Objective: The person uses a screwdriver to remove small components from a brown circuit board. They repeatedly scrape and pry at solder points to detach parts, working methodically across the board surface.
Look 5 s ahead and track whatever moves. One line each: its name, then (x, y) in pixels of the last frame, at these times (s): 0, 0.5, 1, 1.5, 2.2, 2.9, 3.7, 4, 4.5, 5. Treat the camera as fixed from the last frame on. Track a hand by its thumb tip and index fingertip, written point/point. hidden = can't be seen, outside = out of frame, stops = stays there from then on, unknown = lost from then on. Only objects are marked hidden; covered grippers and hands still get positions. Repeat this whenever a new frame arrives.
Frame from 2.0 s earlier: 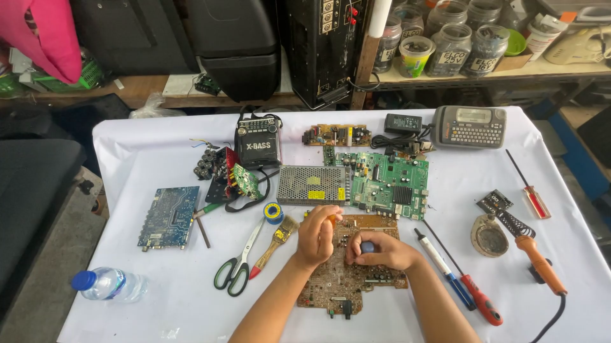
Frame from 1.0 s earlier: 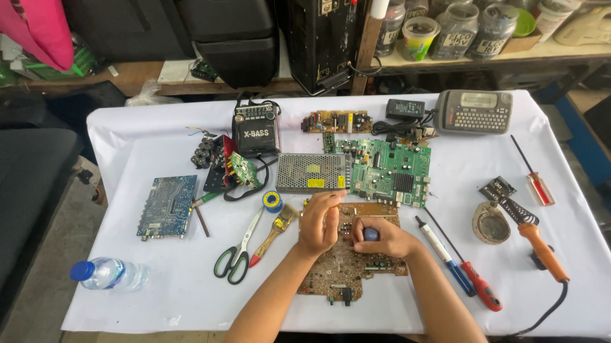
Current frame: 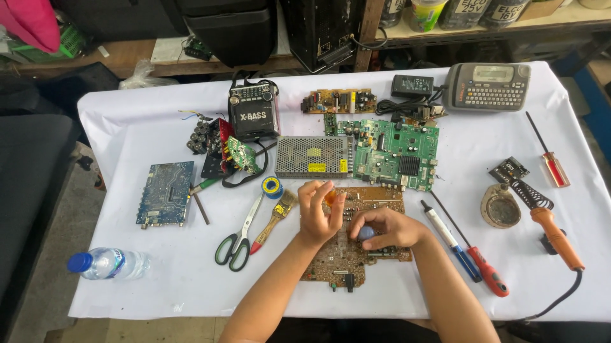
orange-handled screwdriver: (330, 197) (331, 202) (334, 201) (334, 198) (336, 202) (338, 201) (338, 200) (338, 201) (319, 192) (337, 206)
blue-handled screwdriver: (366, 232) (365, 222) (365, 223) (373, 223) (381, 225) (373, 227) (370, 229) (375, 230) (375, 224) (374, 224)
left hand: (341, 197)/(333, 184) (347, 197)/(336, 191) (336, 203)/(343, 192) (331, 198)/(346, 185) (346, 202)/(347, 192) (341, 202)/(346, 190) (348, 201)/(340, 187) (347, 201)/(344, 189) (330, 195)/(321, 178) (348, 208)/(349, 194)
right hand: (361, 245)/(352, 237) (360, 227)/(352, 228) (361, 228)/(353, 230) (361, 232)/(356, 234) (362, 243)/(355, 234) (365, 240)/(363, 240) (369, 234)/(356, 237) (363, 250)/(365, 239) (359, 237)/(353, 235) (357, 237)/(353, 236)

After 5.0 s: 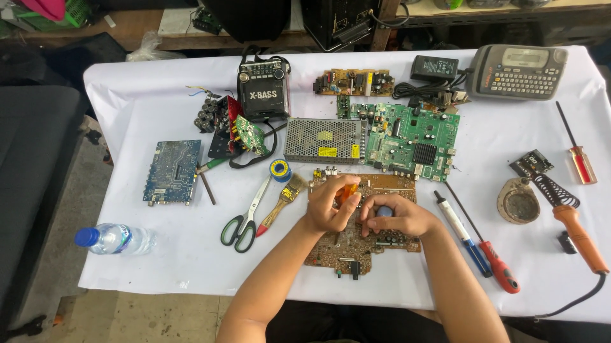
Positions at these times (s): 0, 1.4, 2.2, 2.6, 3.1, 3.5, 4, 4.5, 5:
orange-handled screwdriver: (347, 192) (347, 199) (352, 202) (347, 205) (349, 196) (310, 180) (323, 180) (328, 179) (329, 179)
blue-handled screwdriver: (384, 212) (381, 213) (381, 218) (386, 218) (379, 222) (379, 226) (379, 225) (375, 223) (380, 220)
left hand: (357, 195)/(359, 180) (359, 199)/(359, 186) (363, 204)/(368, 184) (366, 211)/(363, 191) (356, 196)/(365, 183) (315, 181)/(314, 166) (331, 179)/(328, 166) (325, 179)/(333, 161) (334, 180)/(339, 166)
right hand: (366, 225)/(361, 224) (373, 215)/(366, 222) (374, 219)/(361, 225) (366, 236)/(369, 229) (371, 239)/(356, 228) (368, 241)/(356, 232) (369, 241)/(355, 231) (374, 226)/(354, 224) (372, 230)/(366, 225)

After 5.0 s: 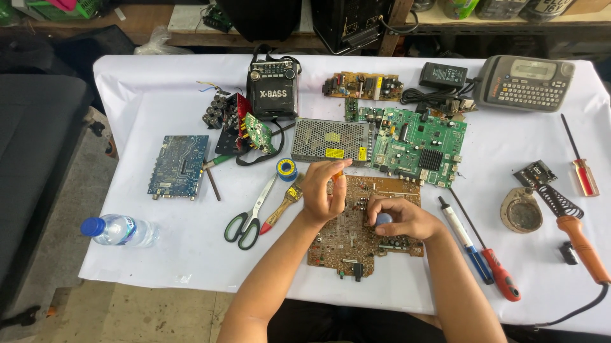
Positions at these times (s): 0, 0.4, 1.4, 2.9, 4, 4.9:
orange-handled screwdriver: (337, 176) (339, 178) (346, 182) (348, 188) (351, 197) (321, 178)
left hand: (342, 178)/(347, 164) (349, 177)/(347, 164) (356, 184)/(356, 169) (356, 190)/(358, 176) (352, 203)/(361, 185) (322, 181)/(321, 167)

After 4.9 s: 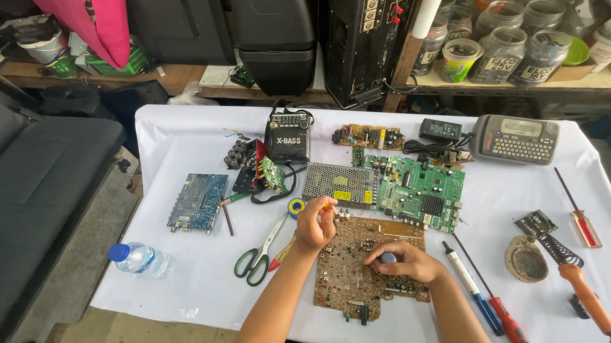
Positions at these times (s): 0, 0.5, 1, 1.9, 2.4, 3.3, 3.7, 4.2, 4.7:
orange-handled screwdriver: (327, 209) (329, 212) (332, 214) (357, 220) (361, 222) (361, 223) (361, 221) (353, 222) (339, 218)
blue-handled screwdriver: (388, 258) (388, 256) (400, 231) (392, 220) (389, 215) (393, 217) (390, 218) (391, 220) (446, 210)
left hand: (328, 211)/(327, 199) (329, 214)/(332, 201) (333, 217)/(334, 204) (366, 226)/(361, 212) (370, 225)/(372, 211) (369, 225)/(370, 209) (368, 228)/(365, 213) (360, 225)/(353, 218) (353, 224)/(351, 216)
right hand: (378, 267)/(366, 264) (381, 263)/(365, 262) (396, 234)/(390, 220) (384, 226)/(386, 211) (388, 222)/(387, 206) (390, 223)/(394, 209) (390, 228)/(389, 207) (384, 231)/(389, 214) (441, 214)/(455, 204)

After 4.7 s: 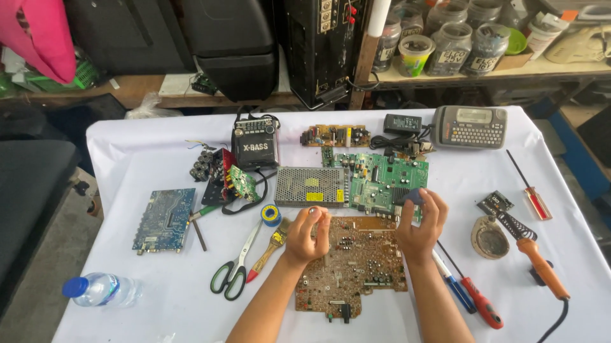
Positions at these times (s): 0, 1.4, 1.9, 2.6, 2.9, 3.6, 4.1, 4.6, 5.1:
orange-handled screwdriver: (314, 215) (349, 226) (348, 223) (337, 225) (341, 226) (346, 226) (351, 227) (348, 228) (281, 226)
blue-handled screwdriver: (414, 196) (380, 208) (374, 209) (385, 213) (380, 219) (378, 222) (381, 228) stops
left hand: (329, 220)/(326, 212) (364, 235)/(351, 226) (357, 228)/(352, 214) (349, 228)/(336, 211) (354, 231)/(343, 215) (356, 232)/(352, 214) (358, 234)/(354, 217) (357, 234)/(349, 217) (299, 216)/(294, 225)
right hand: (410, 201)/(422, 190) (378, 212)/(379, 202) (368, 216)/(373, 202) (377, 215)/(380, 207) (371, 223)/(375, 214) (368, 229)/(373, 218) (363, 223)/(363, 222) (362, 229)/(360, 210) (367, 228)/(377, 224)

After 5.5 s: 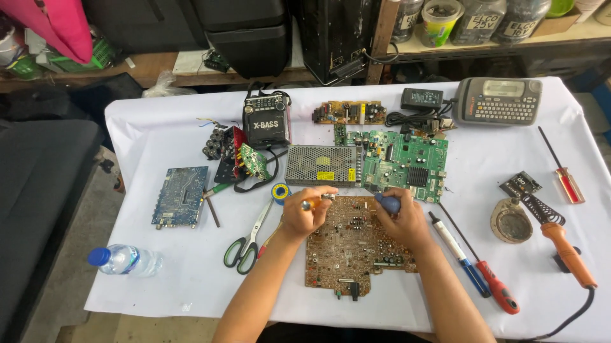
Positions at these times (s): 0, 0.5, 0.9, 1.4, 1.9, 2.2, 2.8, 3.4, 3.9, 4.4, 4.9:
orange-handled screwdriver: (311, 204) (297, 219) (303, 222) (306, 220) (298, 220) (302, 225) (304, 223) (310, 225) (308, 217) (302, 217) (307, 218)
blue-handled screwdriver: (390, 203) (361, 217) (359, 212) (355, 217) (359, 212) (364, 212) (357, 211) stops
left hand: (327, 200)/(322, 196) (314, 209)/(310, 212) (320, 214)/(316, 218) (324, 214)/(320, 215) (316, 213)/(312, 214) (319, 217)/(315, 221) (321, 216)/(319, 213) (327, 217)/(326, 214) stops
right hand: (373, 206)/(384, 195) (351, 218)/(353, 207) (351, 216)/(354, 204) (347, 220)/(349, 210) (352, 217)/(355, 207) (355, 214)/(356, 204) (350, 216)/(352, 205) stops

